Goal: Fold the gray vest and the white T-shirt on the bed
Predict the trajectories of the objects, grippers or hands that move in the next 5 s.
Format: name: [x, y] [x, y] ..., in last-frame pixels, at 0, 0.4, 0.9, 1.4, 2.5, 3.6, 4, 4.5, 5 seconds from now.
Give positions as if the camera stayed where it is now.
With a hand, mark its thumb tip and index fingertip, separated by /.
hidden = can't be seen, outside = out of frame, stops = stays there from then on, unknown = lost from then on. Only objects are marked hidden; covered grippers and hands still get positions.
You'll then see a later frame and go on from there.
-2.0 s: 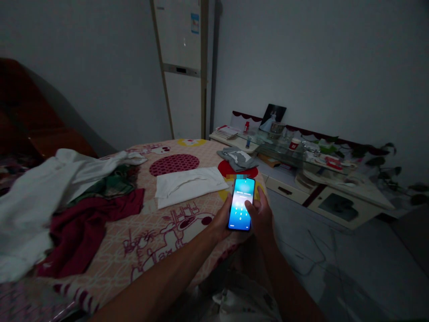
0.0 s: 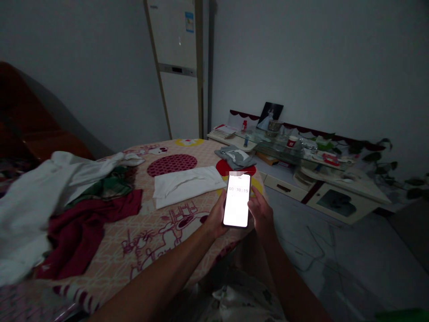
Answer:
right hand: [249, 201]/[251, 187] [256, 191]/[249, 188] [260, 189]/[253, 197] [248, 199]/[251, 185] [237, 207]/[252, 188] stops

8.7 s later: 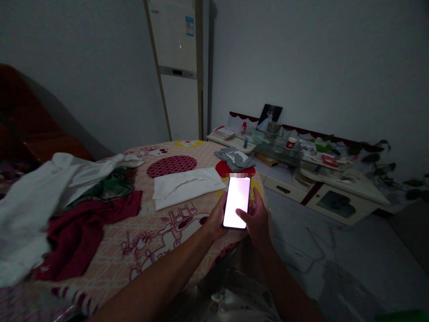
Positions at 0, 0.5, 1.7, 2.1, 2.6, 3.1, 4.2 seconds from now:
right hand: [236, 208]/[254, 189] [235, 208]/[254, 188] [236, 208]/[253, 188] [249, 200]/[254, 188] [252, 201]/[252, 190] [248, 203]/[252, 190] [251, 197]/[257, 185]

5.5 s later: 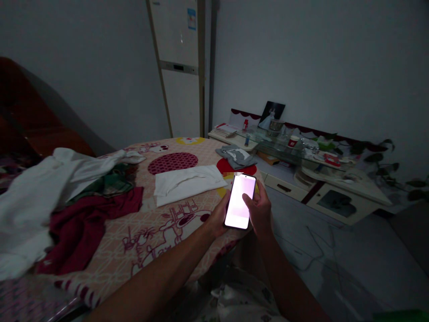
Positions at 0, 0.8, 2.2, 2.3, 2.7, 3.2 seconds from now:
smartphone: [241, 201] [240, 201] [233, 194] stops
left hand: [232, 191]/[247, 194] [232, 191]/[247, 194] [223, 185]/[242, 188] stops
right hand: [243, 194]/[256, 181] [244, 194]/[256, 181] [240, 213]/[251, 187] [240, 212]/[251, 187] [238, 216]/[250, 188] [241, 212]/[250, 188]

